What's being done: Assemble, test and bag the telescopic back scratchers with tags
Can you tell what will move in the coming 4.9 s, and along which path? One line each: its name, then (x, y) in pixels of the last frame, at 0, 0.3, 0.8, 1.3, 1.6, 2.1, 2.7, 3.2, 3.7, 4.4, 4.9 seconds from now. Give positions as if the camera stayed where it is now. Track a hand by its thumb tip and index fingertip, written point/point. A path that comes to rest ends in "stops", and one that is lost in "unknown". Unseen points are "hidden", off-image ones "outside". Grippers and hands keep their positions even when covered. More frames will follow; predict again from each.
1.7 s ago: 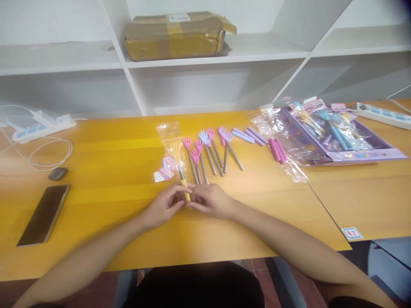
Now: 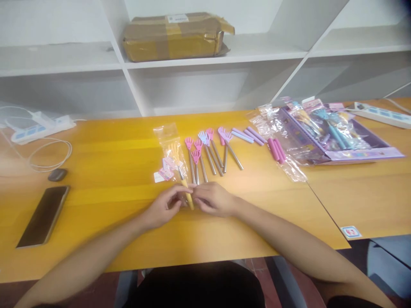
yellow back scratcher in clear bag: (181, 175) (185, 176) (181, 178) (181, 181) (183, 183) (196, 184) (192, 198) (172, 215) (178, 224) (181, 226) (179, 237)
pink and white paper tag: (170, 164) (170, 164) (170, 164) (193, 154) (210, 146) (214, 154) (206, 166) (194, 183) (189, 194) (196, 184) (202, 173)
left hand: (184, 202)/(191, 194) (182, 203)/(184, 199) (178, 203)/(182, 201) (176, 203)/(180, 202) (178, 203)/(182, 203) (183, 208)/(188, 209) (186, 214)/(192, 210) (180, 190)/(174, 169) (188, 205)/(193, 191) (190, 210)/(196, 193) (188, 203)/(191, 195)
right hand: (196, 200)/(198, 206) (199, 188)/(201, 195) unknown

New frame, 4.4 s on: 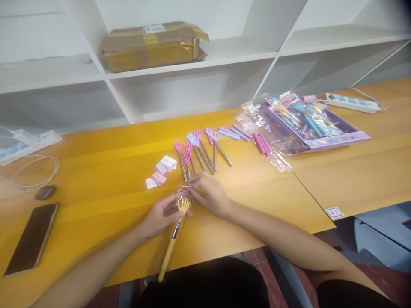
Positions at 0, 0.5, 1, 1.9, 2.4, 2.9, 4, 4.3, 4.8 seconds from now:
yellow back scratcher in clear bag: (177, 229) (175, 241) stops
pink and white paper tag: (187, 187) (192, 175) (195, 180) (184, 185) (183, 190) (185, 190) (178, 195) (178, 196) (182, 199)
right hand: (189, 189)/(189, 191) (191, 180)/(193, 177) (193, 182)/(198, 179) (190, 186)/(195, 188) (190, 191)/(185, 187) (189, 194)/(184, 188) (190, 196)/(182, 192) (191, 197)/(183, 194) (187, 193)/(187, 189)

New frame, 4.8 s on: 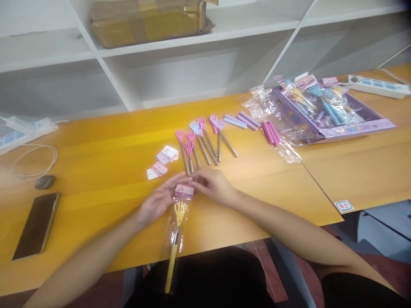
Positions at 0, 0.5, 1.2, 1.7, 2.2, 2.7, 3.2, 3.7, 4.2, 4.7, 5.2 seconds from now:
yellow back scratcher in clear bag: (177, 234) (181, 230) (181, 232) (180, 239) (179, 245) (180, 244) (181, 243) (180, 204) (217, 131) (342, 91) (330, 100)
pink and white paper tag: (184, 191) (186, 186) (183, 191) (181, 193) (179, 198) (182, 196) (184, 195) (154, 171) (199, 99) hidden hidden
left hand: (169, 188)/(183, 172) (186, 200)/(191, 198) (185, 200)/(190, 198) (183, 197)/(188, 196) (185, 197)/(192, 198) (186, 197)/(190, 199) (184, 197)/(189, 197) (154, 175)/(158, 167) (154, 178)/(169, 173) (168, 188)/(183, 186) (176, 196)/(183, 192)
right hand: (189, 184)/(189, 181) (194, 180)/(193, 182) (190, 194)/(187, 191) (189, 200)/(186, 195) (191, 205)/(188, 203) (190, 208)/(186, 206) (191, 204)/(199, 202) (185, 216)/(198, 213) (222, 157)/(225, 158) (337, 88)/(339, 85) (253, 128)/(248, 128)

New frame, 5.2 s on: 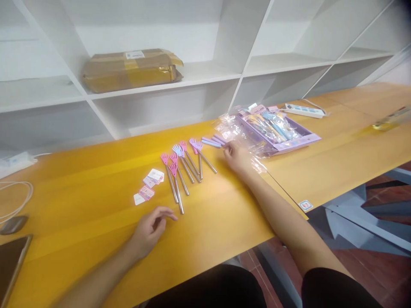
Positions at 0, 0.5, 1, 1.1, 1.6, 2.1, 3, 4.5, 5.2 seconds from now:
purple telescopic back scratcher: (205, 158) (202, 155) (210, 145) (216, 139) (227, 142) (203, 160) (174, 197) (208, 179) (210, 182)
purple handle grip: (219, 141) (219, 141) (219, 141) (219, 141) (221, 142) (180, 172) (156, 214) (169, 209) (164, 208)
left hand: (165, 219)/(172, 215) (165, 221)/(173, 223) (168, 220)/(173, 225) (168, 221)/(173, 225) (166, 221)/(173, 226) (163, 214)/(167, 206) (161, 212)/(162, 222) (170, 212)/(176, 206) (167, 210)/(173, 203)
right hand: (227, 149)/(223, 149) (206, 163)/(212, 165) (218, 155)/(216, 154) (221, 151)/(221, 147) (225, 148)/(228, 148) (194, 172)/(195, 177) (175, 209)/(175, 218) (192, 185)/(189, 191) (189, 192)/(192, 195)

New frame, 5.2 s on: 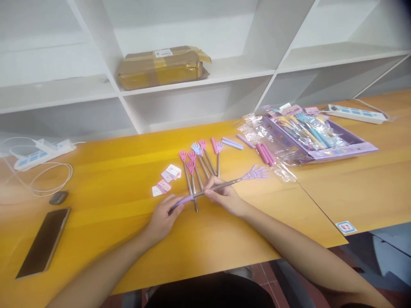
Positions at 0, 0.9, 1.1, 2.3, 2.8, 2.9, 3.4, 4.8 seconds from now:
purple telescopic back scratcher: (231, 182) (233, 197) (231, 194) (209, 183) (207, 184) (206, 184) (202, 192) (200, 196)
purple handle grip: (182, 202) (183, 209) (183, 207) (173, 200) (172, 201) (172, 201) (172, 203) (175, 204)
left hand: (183, 204)/(189, 198) (183, 209)/(190, 205) (183, 209)/(190, 203) (179, 200)/(181, 196) (179, 200)/(179, 197) (179, 200)/(180, 197) (180, 202)/(180, 199) (183, 203)/(185, 199)
right hand: (207, 189)/(210, 193) (207, 192)/(207, 202) (205, 190)/(203, 199) (226, 159)/(227, 170) (224, 163)/(223, 174) (223, 164)/(223, 174) (212, 174)/(215, 187) (207, 181)/(209, 195)

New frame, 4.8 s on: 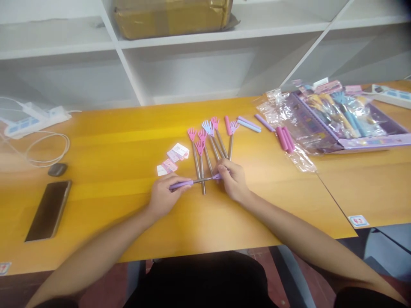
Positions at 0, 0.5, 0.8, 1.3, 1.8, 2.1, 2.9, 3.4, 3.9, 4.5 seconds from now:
purple telescopic back scratcher: (209, 179) (199, 144) (215, 123) (205, 128) (205, 126) (203, 127) (203, 131) (203, 123) (207, 104) (211, 100)
purple handle grip: (181, 185) (160, 154) (156, 133) (116, 140) (128, 131) (131, 140) (141, 143) (113, 130) (18, 109) (2, 110)
left hand: (190, 185)/(191, 181) (172, 154)/(174, 152) (176, 137)/(181, 125) (175, 140)/(186, 130) (183, 131)/(183, 131) (183, 135)/(190, 133) (203, 141)/(195, 151) (169, 127)/(172, 131) (91, 115)/(90, 126) (78, 111)/(77, 121)
right hand: (219, 164)/(218, 178) (232, 142)/(224, 138) (275, 116)/(254, 118) (230, 129)/(215, 129) (228, 128)/(218, 132) (226, 127)/(217, 134) (210, 140)/(214, 146) (237, 121)/(238, 128) (304, 94)/(313, 104) (327, 81)/(331, 96)

